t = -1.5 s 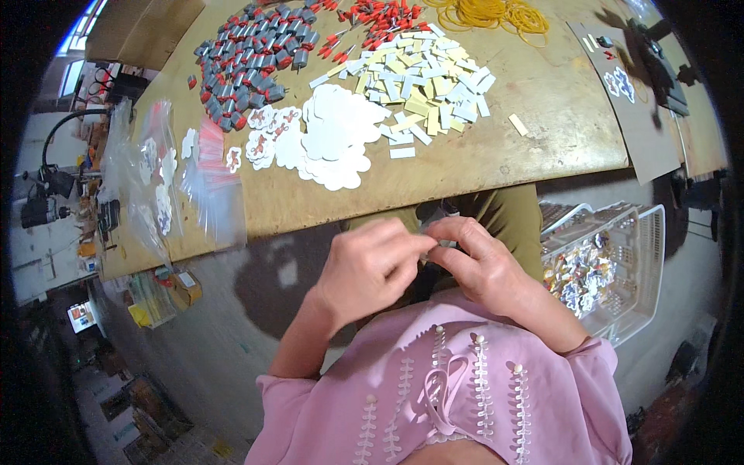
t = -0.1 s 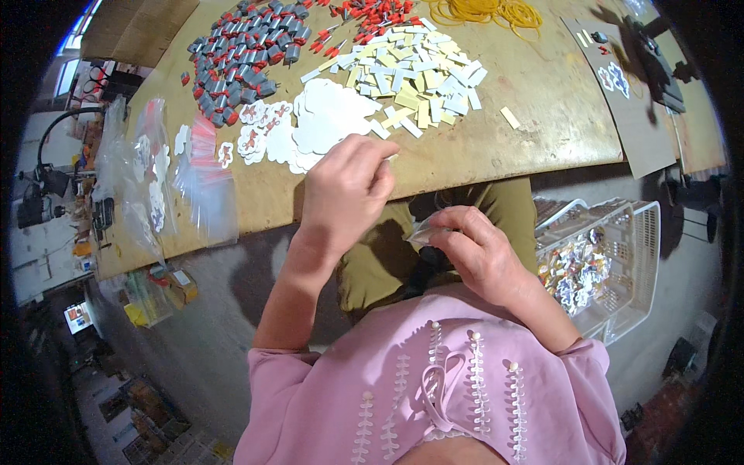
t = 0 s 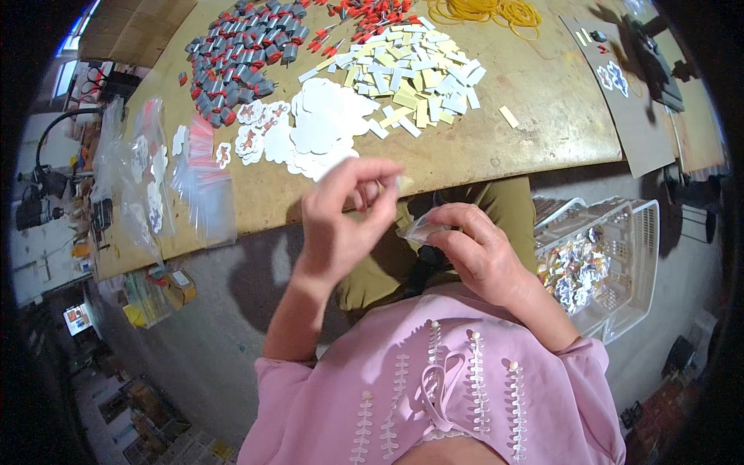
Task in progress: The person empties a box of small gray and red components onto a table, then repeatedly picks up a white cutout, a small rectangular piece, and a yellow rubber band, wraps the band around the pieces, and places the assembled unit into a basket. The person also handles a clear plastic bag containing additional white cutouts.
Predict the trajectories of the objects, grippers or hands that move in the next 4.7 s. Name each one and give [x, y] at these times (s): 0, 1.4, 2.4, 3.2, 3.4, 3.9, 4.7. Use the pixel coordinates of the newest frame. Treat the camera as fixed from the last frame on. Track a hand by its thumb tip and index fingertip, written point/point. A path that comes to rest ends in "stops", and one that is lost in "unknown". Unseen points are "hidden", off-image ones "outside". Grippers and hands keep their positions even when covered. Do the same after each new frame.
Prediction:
small clear zip bag with parts: [421, 230] [415, 219] [449, 211] [470, 214] [478, 208] [469, 208] [463, 211]
bunch of yellow rubber bands: [520, 14] [520, 14] [520, 14] [520, 14] [518, 14] [506, 38] [484, 17]
left hand: [390, 189]/[394, 177] [249, 135]/[243, 113] [349, 57]/[346, 53] [500, 30]/[509, 24] [506, 24]/[504, 14] [498, 46]/[494, 40] [484, 17]/[478, 18]
right hand: [441, 251]/[436, 236] [445, 239]/[428, 228] [473, 234]/[463, 221] [490, 240]/[486, 226] [498, 238]/[494, 222] [494, 233]/[488, 220] [485, 236]/[480, 222]

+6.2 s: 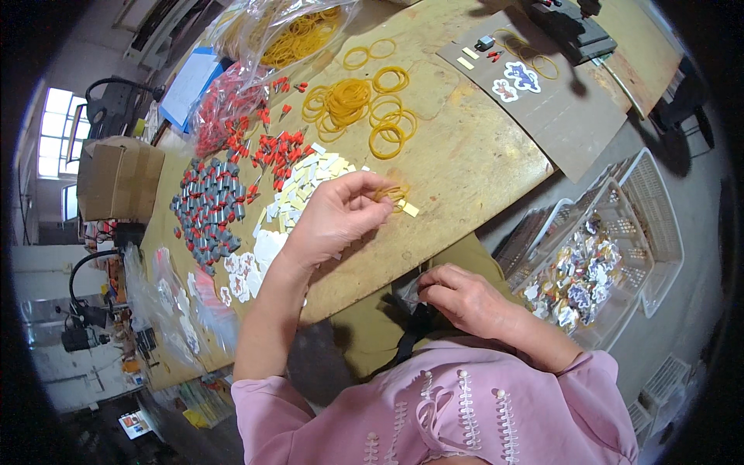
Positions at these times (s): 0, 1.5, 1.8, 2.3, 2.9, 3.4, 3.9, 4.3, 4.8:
small clear zip bag with parts: [410, 291] [395, 304] [385, 312] [376, 332] [372, 331] [376, 328] [375, 342] [373, 335] [371, 337]
bunch of yellow rubber bands: [392, 195] [320, 230] [359, 323] [364, 332] [355, 332] [357, 332] [372, 348] [355, 344] [364, 339]
left hand: [387, 203]/[393, 191] [323, 230]/[326, 205] [343, 317]/[347, 298] [360, 337]/[355, 327] [353, 322]/[350, 322] [364, 328]/[359, 321] [367, 357]/[366, 344] [360, 349]/[358, 336] [360, 345]/[360, 332]
right hand: [436, 306]/[427, 297] [422, 314]/[409, 310] [399, 329]/[377, 323] [388, 340]/[369, 337] [387, 349]/[372, 343] [385, 340]/[372, 335] [391, 355]/[370, 348] [381, 347]/[372, 339] [379, 349]/[373, 342]

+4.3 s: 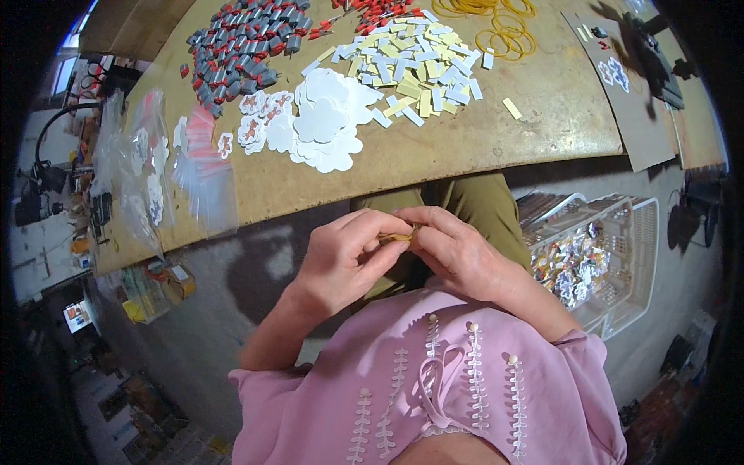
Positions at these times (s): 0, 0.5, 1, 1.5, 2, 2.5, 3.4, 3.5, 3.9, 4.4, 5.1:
small clear zip bag with parts: [413, 236] [412, 237] [404, 239] [398, 238] [402, 236] [413, 234] [419, 229] [419, 230] [421, 238] [448, 242] hidden
bunch of yellow rubber bands: [400, 237] [408, 235] [404, 238] [400, 236] [403, 242] [413, 245] [421, 226] [421, 228] hidden hidden hidden
left hand: [398, 247]/[402, 230] [394, 244]/[402, 226] [388, 264]/[393, 232] [396, 257]/[393, 232] [404, 249]/[396, 231] [403, 236]/[400, 229] [399, 230]/[388, 226] [400, 231]/[390, 227] [420, 228]/[410, 228] [417, 246]/[410, 244] [258, 199]/[253, 191]
right hand: [416, 253]/[412, 239] [415, 255]/[416, 243] [417, 255]/[407, 241] [419, 251]/[410, 241] [422, 247]/[414, 238] [423, 250]/[423, 238] [444, 214]/[442, 210] [443, 214]/[442, 212] [437, 226]/[434, 222] [479, 216]/[476, 217] [523, 212]/[521, 208]

